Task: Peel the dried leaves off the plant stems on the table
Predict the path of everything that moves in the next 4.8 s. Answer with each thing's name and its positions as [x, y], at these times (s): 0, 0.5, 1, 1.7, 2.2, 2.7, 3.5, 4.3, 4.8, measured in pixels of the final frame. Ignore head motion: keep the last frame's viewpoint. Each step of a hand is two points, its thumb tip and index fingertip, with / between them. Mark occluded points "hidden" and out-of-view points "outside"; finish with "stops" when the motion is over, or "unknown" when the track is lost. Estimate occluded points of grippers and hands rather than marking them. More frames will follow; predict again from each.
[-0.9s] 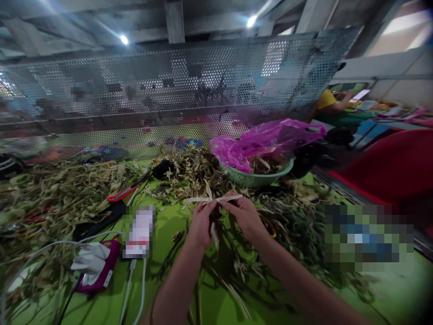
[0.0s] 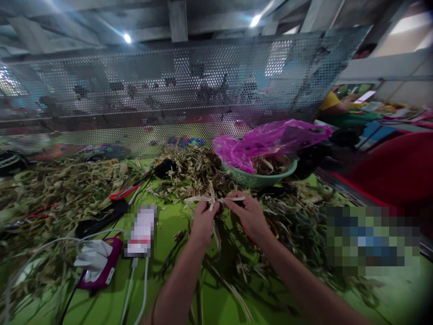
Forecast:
knotted bunch of pale dried leaf strips: [214, 200] [219, 202] [225, 199] [219, 199] [222, 201] [220, 201] [221, 202] [225, 196] [224, 203]
left hand: [221, 202]/[218, 201] [226, 205]/[225, 207] [227, 205]/[225, 197] [219, 201]/[221, 203] [225, 204]/[227, 203] [223, 204]/[226, 201] [227, 205]/[227, 202] [223, 204]/[221, 202] [224, 216]/[229, 214]
right hand: [226, 200]/[226, 202] [228, 199]/[228, 200] [234, 194]/[234, 196] [226, 200]/[227, 199] [231, 197]/[232, 198] [228, 198]/[230, 194] [229, 200]/[230, 201] [229, 197]/[228, 200] [228, 200]/[230, 204]

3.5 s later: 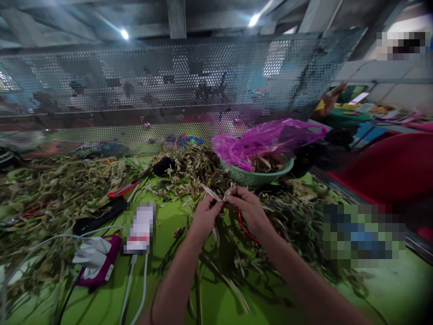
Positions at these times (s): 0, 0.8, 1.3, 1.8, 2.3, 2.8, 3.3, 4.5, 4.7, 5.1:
knotted bunch of pale dried leaf strips: [220, 199] [224, 193] [223, 200] [223, 198] [219, 199] [216, 201] [214, 203] [202, 198] stops
left hand: [226, 202]/[226, 199] [222, 201]/[220, 199] [223, 213]/[228, 210] [226, 204]/[227, 199] [222, 201]/[223, 200] [219, 200]/[219, 198] [217, 198]/[215, 198] [202, 192]/[200, 197] stops
right hand: [228, 196]/[229, 198] [228, 194]/[227, 197] [227, 197]/[229, 201] [228, 194]/[229, 198] [239, 190]/[235, 194] [272, 230]/[269, 230] [269, 240]/[264, 240] stops

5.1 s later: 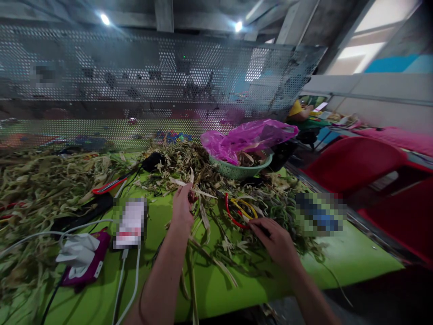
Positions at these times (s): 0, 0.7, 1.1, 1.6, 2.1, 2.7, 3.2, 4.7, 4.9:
knotted bunch of pale dried leaf strips: [191, 189] [190, 189] [189, 188] [188, 188] [190, 188] [207, 191] [216, 196] [222, 196] [224, 192]
left hand: [192, 183]/[190, 189] [191, 183]/[189, 188] [189, 183]/[188, 189] [189, 183]/[187, 188] [192, 183]/[189, 187] [212, 193]/[212, 192] [220, 199]/[220, 196] [222, 207]/[222, 205] [223, 200]/[223, 196]
right hand: [253, 226]/[249, 226] [253, 227]/[249, 226] [253, 227]/[249, 226] [255, 225]/[252, 224] [222, 222]/[216, 222] [218, 192]/[216, 190] [227, 191]/[226, 192] [227, 193]/[231, 198] [228, 192]/[229, 195]

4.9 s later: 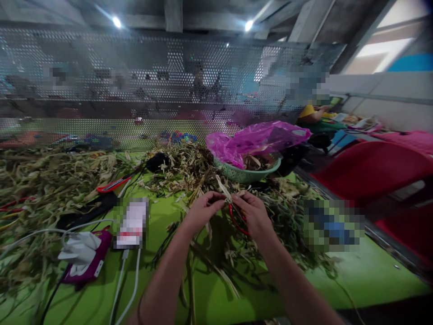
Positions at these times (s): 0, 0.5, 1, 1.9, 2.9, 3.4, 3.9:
knotted bunch of pale dried leaf strips: [227, 196] [222, 200] [221, 200] [214, 197] [200, 192] [198, 193] [196, 192]
left hand: [226, 205]/[226, 200] [224, 202]/[224, 202] [228, 207]/[228, 200] [218, 200]/[218, 197] [201, 188]/[201, 190] [199, 188]/[198, 190] [197, 188]/[195, 189]
right hand: [231, 197]/[232, 200] [231, 198]/[233, 200] [232, 196]/[231, 201] [229, 198]/[229, 199] [271, 207]/[269, 201] [257, 202]/[256, 202] [272, 190]/[270, 188]

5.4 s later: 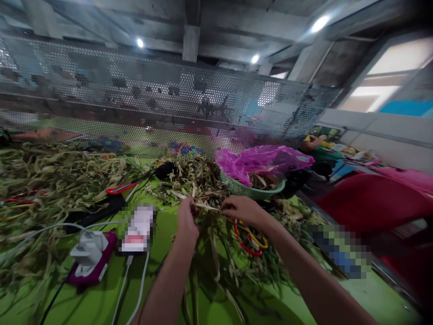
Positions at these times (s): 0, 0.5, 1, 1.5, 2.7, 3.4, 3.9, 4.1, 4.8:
knotted bunch of pale dried leaf strips: [192, 202] [192, 201] [193, 201] [192, 201] [184, 198] [184, 198] [186, 199] [187, 200] [190, 201]
short flat pale dried leaf strip: hidden [212, 244] [212, 244] [212, 244] [212, 244] [224, 240] [234, 237] [236, 235] [219, 234]
left hand: [193, 198]/[193, 201] [192, 198]/[191, 201] [192, 197]/[192, 201] [192, 197]/[191, 200] [184, 195]/[184, 197] [184, 196]/[184, 198] [185, 196]/[186, 199] [187, 197]/[187, 199] [190, 198]/[190, 199]
right hand: [225, 211]/[222, 210] [222, 199]/[212, 188] [222, 201]/[220, 199] [224, 206]/[215, 197] [214, 209]/[210, 208] [227, 239]/[223, 237] [242, 256]/[232, 244] [250, 232]/[241, 224] [254, 210]/[247, 206]

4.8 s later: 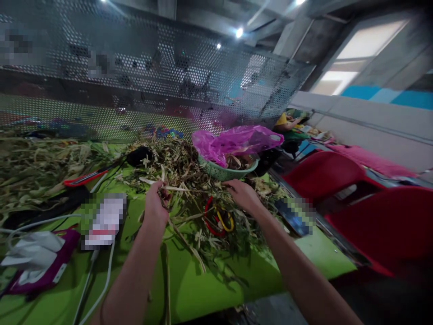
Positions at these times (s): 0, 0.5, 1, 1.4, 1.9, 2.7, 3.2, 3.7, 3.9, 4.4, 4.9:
knotted bunch of pale dried leaf strips: [163, 186] [164, 186] [164, 185] [161, 185] [161, 184] [171, 187] [175, 185] [172, 189] [170, 189] [174, 189] [176, 188]
long thin olive dried leaf strip: hidden hidden [206, 192] [196, 194] [193, 189] [204, 202] [202, 185] [203, 183] [196, 179] [202, 192] [213, 172]
left hand: [162, 183]/[163, 184] [164, 182]/[165, 184] [163, 181]/[165, 182] [162, 180]/[163, 180] [162, 180]/[165, 181] [177, 187]/[175, 190] [182, 181]/[184, 173] [189, 191]/[189, 192] [185, 189]/[185, 190] [198, 191]/[201, 184] [197, 189]/[198, 191]
right hand: [229, 189]/[222, 186] [224, 186]/[221, 178] [220, 196]/[215, 193] [205, 198]/[203, 200] [205, 196]/[204, 198] [222, 199]/[222, 201] [217, 188]/[215, 190] [216, 183]/[213, 176] [208, 205]/[206, 200] [209, 196]/[208, 200] [234, 172]/[230, 168]

